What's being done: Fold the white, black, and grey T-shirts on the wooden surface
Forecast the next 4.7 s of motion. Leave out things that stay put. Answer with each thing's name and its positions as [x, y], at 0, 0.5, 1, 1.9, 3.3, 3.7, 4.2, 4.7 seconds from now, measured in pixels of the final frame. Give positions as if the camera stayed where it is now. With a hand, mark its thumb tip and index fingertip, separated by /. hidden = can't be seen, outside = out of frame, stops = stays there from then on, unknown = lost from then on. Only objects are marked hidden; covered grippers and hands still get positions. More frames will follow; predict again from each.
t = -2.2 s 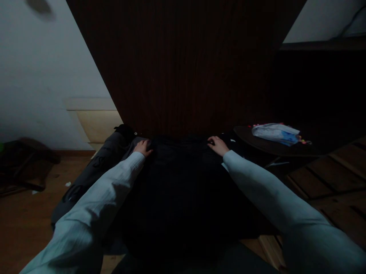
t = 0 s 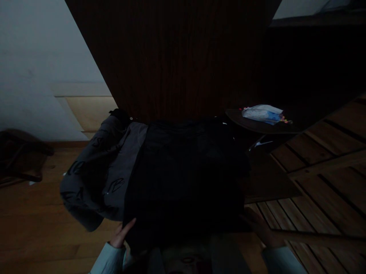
black Nike T-shirt: [186, 183] [186, 156] [185, 154] [187, 155] [186, 169] [186, 156] stops
left hand: [136, 222]/[136, 222] [132, 168]/[137, 163] [130, 154]/[135, 149] [137, 175]/[132, 176] unknown
right hand: [238, 214]/[235, 209] [229, 160]/[231, 159] [223, 140]/[228, 145] [231, 172]/[232, 174] [256, 172]/[253, 164] [225, 134]/[230, 136] [226, 160]/[225, 152] [211, 170]/[208, 160]

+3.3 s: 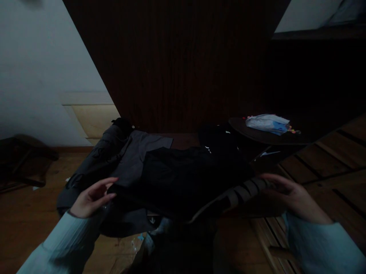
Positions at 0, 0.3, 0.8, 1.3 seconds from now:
black Nike T-shirt: [186, 183] [186, 167] stops
right hand: [261, 190]/[257, 179] [227, 144]/[231, 146] [229, 172]/[227, 163] [212, 182]/[209, 171]

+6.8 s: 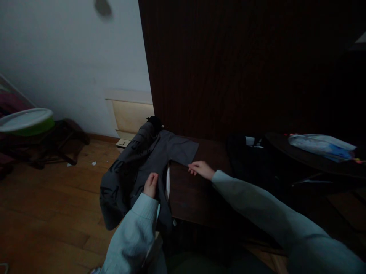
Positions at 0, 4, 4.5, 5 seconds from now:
grey T-shirt with black lettering: [140, 169] [129, 195] [156, 212] [260, 175]
right hand: [188, 166]/[188, 172] [170, 187]/[166, 185] [222, 169]/[230, 184] outside

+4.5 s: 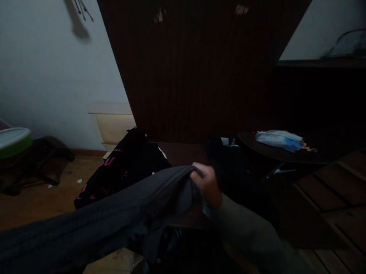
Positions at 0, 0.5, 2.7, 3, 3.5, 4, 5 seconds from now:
grey T-shirt with black lettering: [120, 213] [208, 168] [202, 164] [196, 190] [192, 197] [189, 198] [187, 198]
right hand: [187, 167]/[196, 180] [323, 49]/[327, 71] [299, 62]/[292, 67] [227, 124]/[232, 113] [208, 172]/[207, 168] [213, 168]/[211, 163] [213, 161]/[211, 159]

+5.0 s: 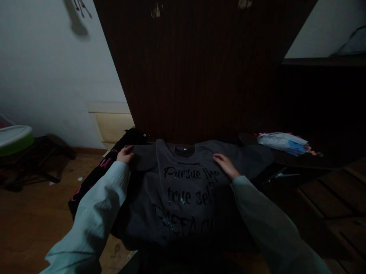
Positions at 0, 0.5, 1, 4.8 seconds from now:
right hand: [212, 158]/[209, 157] [176, 179]/[174, 172] [193, 155]/[189, 158] [176, 154]/[178, 153]

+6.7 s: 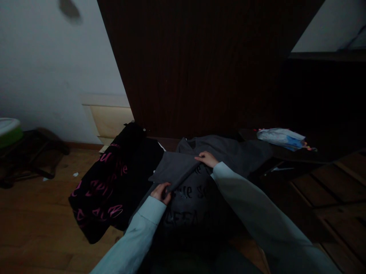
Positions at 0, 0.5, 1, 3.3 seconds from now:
left hand: [168, 193]/[171, 185] [167, 190]/[169, 186] [175, 202]/[178, 193] unknown
right hand: [194, 158]/[198, 160] [194, 157]/[200, 158] [190, 153]/[191, 154] unknown

